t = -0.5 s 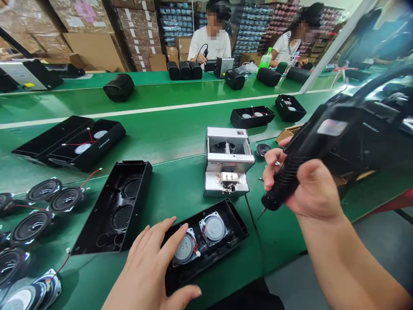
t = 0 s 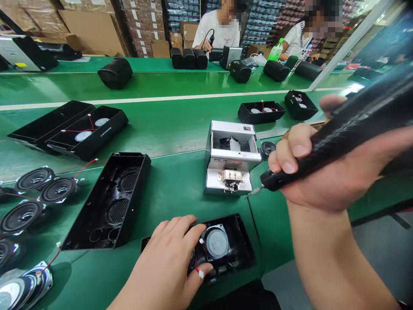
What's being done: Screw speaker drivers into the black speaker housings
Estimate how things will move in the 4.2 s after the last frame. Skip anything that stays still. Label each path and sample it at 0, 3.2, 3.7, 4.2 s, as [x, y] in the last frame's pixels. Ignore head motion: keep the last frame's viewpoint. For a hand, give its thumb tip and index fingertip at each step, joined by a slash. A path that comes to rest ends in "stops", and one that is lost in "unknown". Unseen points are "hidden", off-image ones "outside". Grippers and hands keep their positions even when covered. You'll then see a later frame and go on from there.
black electric screwdriver: [342, 138] hidden hidden [300, 239]
left hand: [197, 260]/[207, 233] [217, 256]/[221, 235] [213, 254]/[222, 236] [206, 249]/[217, 241]

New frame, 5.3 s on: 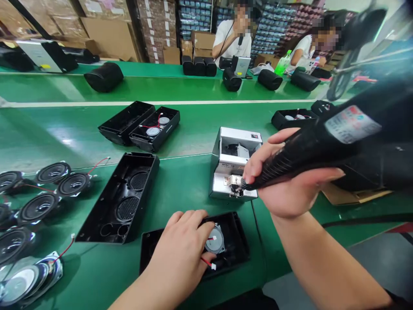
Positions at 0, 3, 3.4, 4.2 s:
black electric screwdriver: [316, 146] outside [331, 243] [297, 154]
black speaker housing with two drivers: [197, 244] [200, 248] [200, 246] [210, 248]
left hand: [207, 252]/[214, 229] [216, 254]/[210, 235] [212, 250]/[210, 234] [197, 281]/[194, 233]
right hand: [343, 174]/[269, 144] [265, 282]/[248, 291] [410, 267]/[301, 196] [369, 153]/[275, 137]

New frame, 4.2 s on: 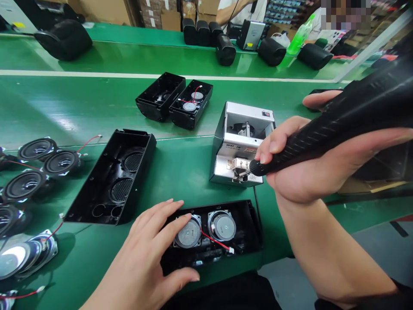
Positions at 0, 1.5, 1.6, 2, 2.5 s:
empty black speaker housing with white logo: [160, 95] hidden hidden hidden [87, 128]

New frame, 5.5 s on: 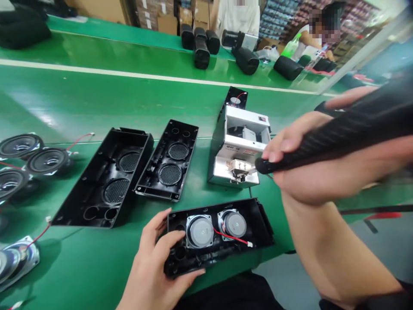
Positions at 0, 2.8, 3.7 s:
black electric screwdriver: [339, 133] outside [376, 138]
left hand: [191, 256]/[183, 235] [205, 270]/[187, 237] [191, 253]/[205, 235]

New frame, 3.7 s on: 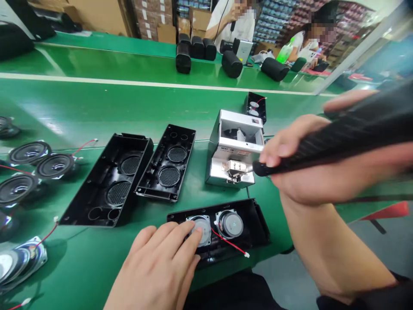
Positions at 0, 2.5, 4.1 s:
black electric screwdriver: [339, 138] [253, 179] [323, 135]
left hand: [188, 251]/[202, 233] [199, 244]/[205, 223] [196, 238]/[206, 225]

